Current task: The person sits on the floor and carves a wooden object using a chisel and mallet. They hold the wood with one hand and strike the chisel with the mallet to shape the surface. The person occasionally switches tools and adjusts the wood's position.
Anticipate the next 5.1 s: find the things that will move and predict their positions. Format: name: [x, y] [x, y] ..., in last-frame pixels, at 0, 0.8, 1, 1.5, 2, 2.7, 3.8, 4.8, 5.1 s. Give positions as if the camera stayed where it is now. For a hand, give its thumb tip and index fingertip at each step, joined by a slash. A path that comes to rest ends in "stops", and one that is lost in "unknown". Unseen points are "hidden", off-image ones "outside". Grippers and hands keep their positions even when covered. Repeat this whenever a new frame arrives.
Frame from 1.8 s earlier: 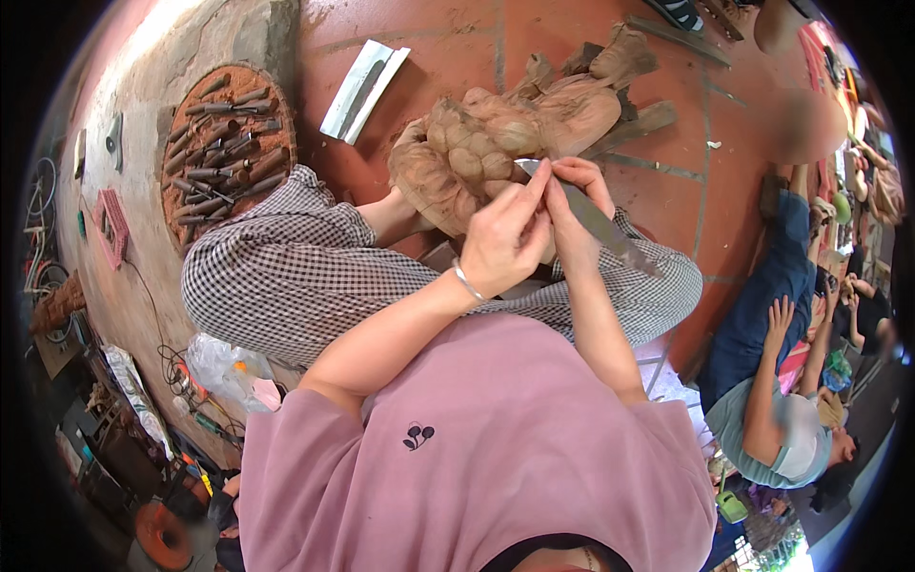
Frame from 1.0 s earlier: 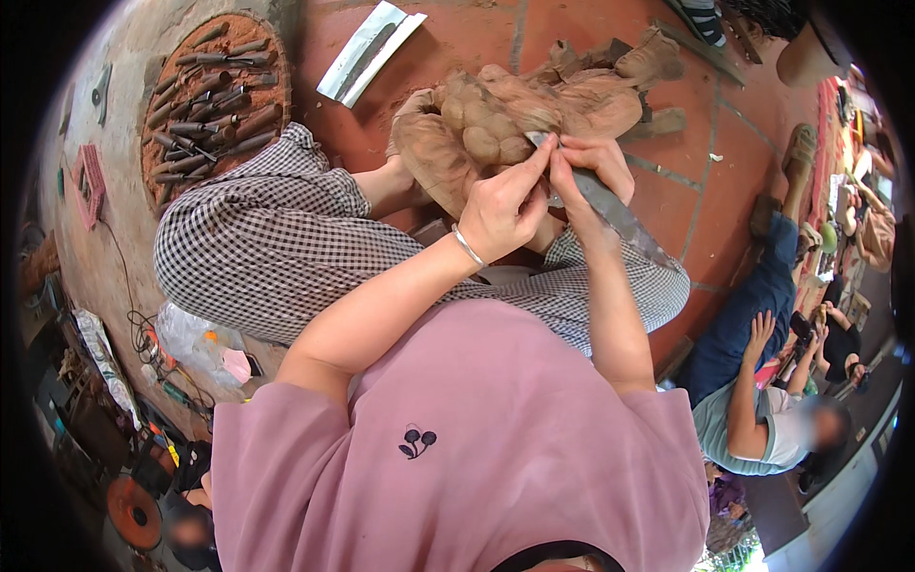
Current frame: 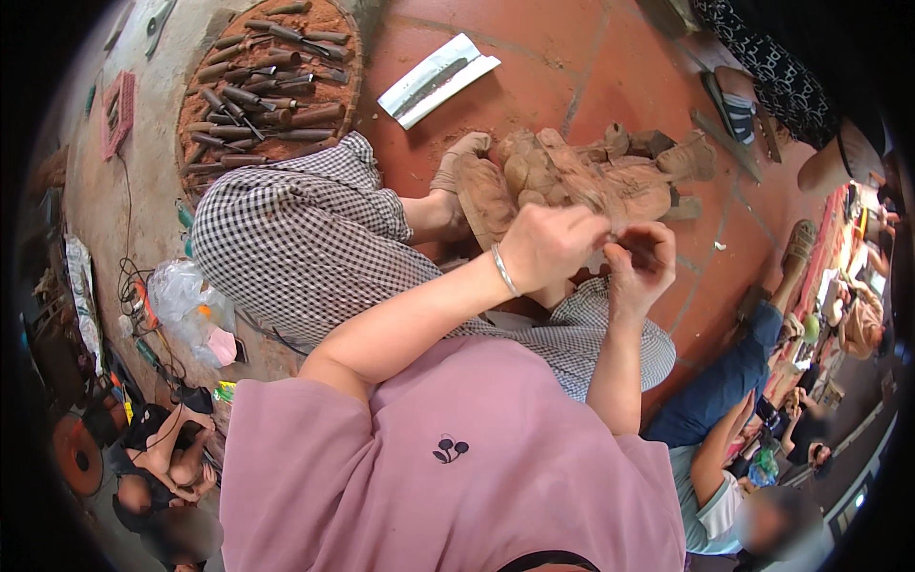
flat steel carving knife: [598, 246] [479, 91] [460, 71] [423, 96] stops
wooden bar mallet: [672, 210] [672, 210] [672, 210] [654, 222] [661, 255] [662, 257] [702, 287] [716, 270] [726, 275]
left hand: [592, 231]/[594, 221] [419, 97]/[407, 85] [435, 87]/[427, 76] [348, 29]/[350, 38] [260, 61]/[252, 78] outside [707, 234]/[684, 218] [709, 213]/[681, 199] [713, 211]/[687, 196]
right hand: [606, 238]/[630, 229] [691, 347]/[695, 347] [649, 266]/[657, 256] [610, 231]/[632, 220] [645, 261]/[641, 262] [645, 256]/[643, 257] [683, 291]/[688, 280] [687, 292]/[700, 283] [695, 287]/[707, 276]

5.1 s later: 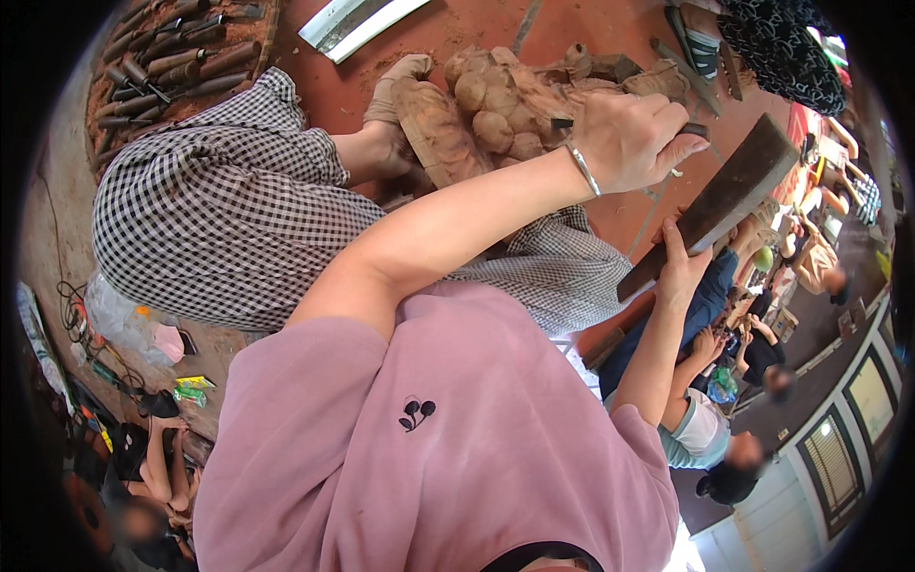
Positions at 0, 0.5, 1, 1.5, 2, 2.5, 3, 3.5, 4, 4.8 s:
wooden bar mallet: [711, 214] [714, 201] [709, 189] [717, 188] [720, 190] [725, 195] [720, 211] [711, 203] [719, 196] [721, 189]
left hand: [701, 148]/[669, 129] [697, 121]/[670, 105] [694, 126]/[667, 106] [690, 126]/[665, 105] [685, 124]/[662, 104] [676, 117]/[656, 103] [695, 172]/[668, 151] [689, 154]/[661, 139] [697, 133]/[667, 124] [690, 122]/[662, 118]
right hand: [668, 219]/[678, 209] [675, 213]/[690, 201] [679, 209]/[699, 189] [684, 209]/[708, 190] [689, 209]/[713, 190] [682, 215]/[706, 199] [674, 230]/[690, 220] [672, 223]/[692, 209] [676, 213]/[699, 195] [676, 206]/[696, 196]

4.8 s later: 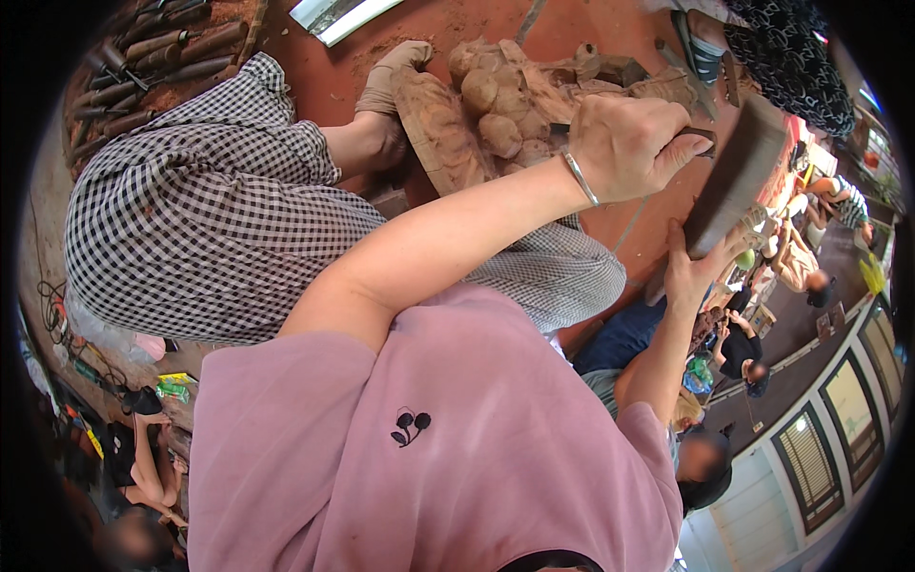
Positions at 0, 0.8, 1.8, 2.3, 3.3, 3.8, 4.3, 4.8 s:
wooden bar mallet: [721, 204] [720, 212] [733, 216] [725, 207] [715, 218] [715, 223] [720, 224] [729, 225]
dark metal chisel: [632, 136] [626, 153] [643, 128] [640, 129] [634, 152] [628, 152] [636, 165] [638, 146]
left hand: [705, 145]/[676, 135] [695, 178]/[666, 160] [710, 142]/[689, 117] [708, 145]/[688, 118] [696, 176]/[681, 141] [689, 180]/[675, 143] [704, 201]/[695, 165] [705, 172]/[685, 152]
right hand: [675, 217]/[694, 209] [669, 229]/[689, 220] [687, 231]/[701, 217] [685, 231]/[703, 217] [679, 234]/[702, 231] [677, 233]/[704, 221] [675, 232]/[700, 223] [682, 229]/[707, 216]

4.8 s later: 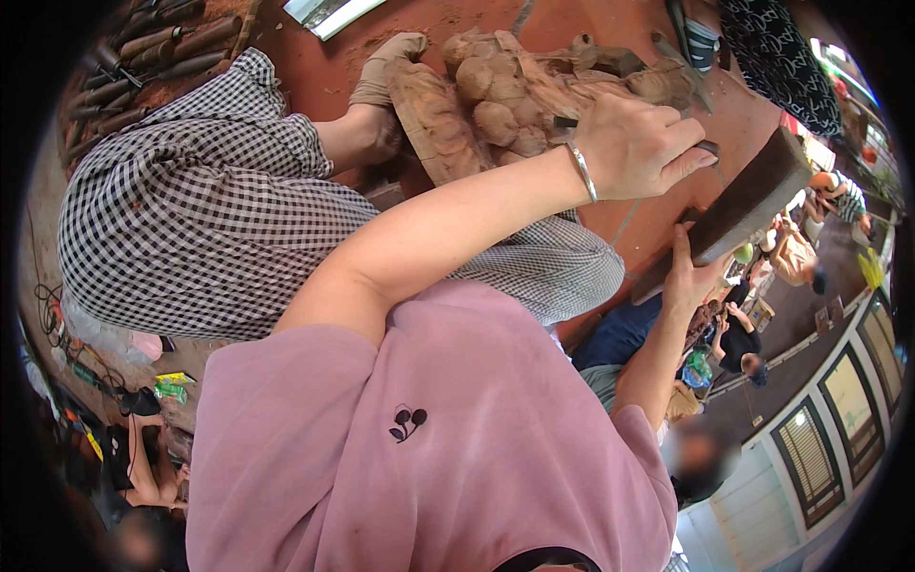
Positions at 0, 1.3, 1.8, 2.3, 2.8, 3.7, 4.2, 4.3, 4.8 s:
wooden bar mallet: [729, 217] [739, 210] [735, 211] [725, 206] [725, 206] [642, 219] [649, 229] [659, 223] [723, 199]
dark metal chisel: [636, 136] [636, 131] [637, 136] [633, 134] [631, 130] [634, 263] [638, 127] [639, 107] [639, 94]
left hand: [704, 162]/[684, 142] [708, 153]/[685, 133] [704, 158]/[687, 137] [701, 158]/[683, 135] [701, 150]/[677, 125] [668, 284]/[667, 263] [714, 155]/[672, 136] [718, 132]/[674, 115] [718, 103]/[670, 98]
right hand: [681, 222]/[706, 209] [684, 214]/[705, 197] [680, 213]/[700, 209] [677, 212]/[698, 205] [673, 215]/[696, 202] [619, 232]/[627, 218] [621, 237]/[628, 217] [629, 232]/[637, 212] [680, 206]/[693, 184]

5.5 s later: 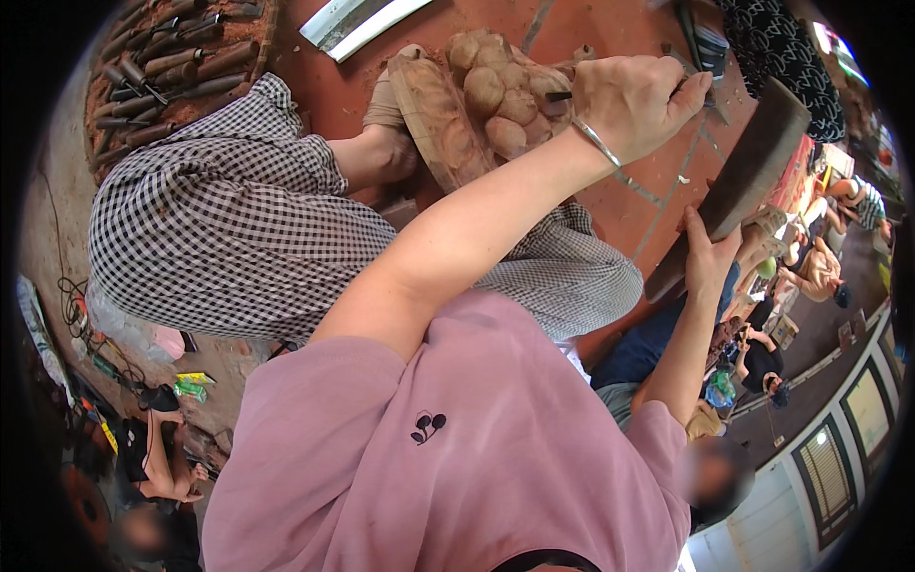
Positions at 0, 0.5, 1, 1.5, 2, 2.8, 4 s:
wooden bar mallet: [736, 193] [732, 198] [717, 185] [738, 196] [747, 193] [732, 185] [721, 186]
dark metal chisel: [629, 96] [643, 114] [618, 95] [630, 95] [627, 91] stops
left hand: [703, 84]/[661, 94] [721, 115]/[677, 119] [691, 75]/[647, 89] [711, 87]/[668, 96] [703, 76]/[660, 94] [689, 71]/[650, 97] [683, 75]/[647, 98]

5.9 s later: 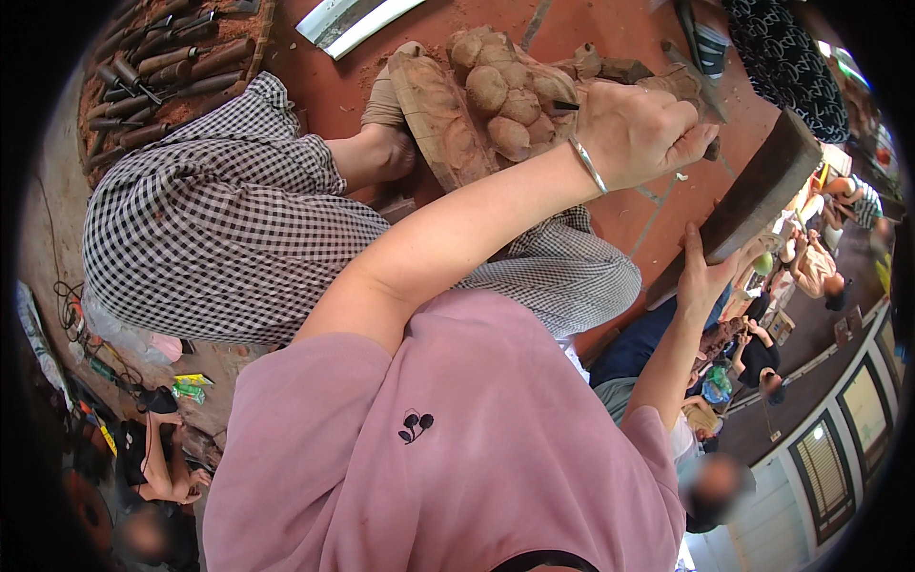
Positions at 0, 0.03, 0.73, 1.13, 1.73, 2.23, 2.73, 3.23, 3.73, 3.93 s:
wooden bar mallet: [741, 212] [741, 211] [729, 212] [708, 204] [707, 198] [700, 204] [717, 221] [715, 209] [698, 223] [694, 226]
dark metal chisel: [636, 124] [636, 125] [633, 119] [631, 119] [626, 118] [626, 126] [630, 126] [625, 108] [654, 169] [638, 129]
left hand: [709, 131]/[668, 131] [709, 131]/[668, 131] [708, 120]/[663, 125] [705, 120]/[663, 125] [700, 117]/[659, 123] [698, 130]/[663, 133] [700, 128]/[666, 131] [694, 101]/[661, 109] [713, 175]/[685, 165] [703, 146]/[678, 134]
right hand: [691, 220]/[712, 212] [691, 220]/[711, 212] [678, 222]/[698, 214] [671, 221]/[690, 214] [666, 219]/[685, 209] [661, 222]/[681, 214] [668, 228]/[688, 222] [666, 219]/[689, 208] [655, 232]/[672, 218] [654, 235]/[666, 224]

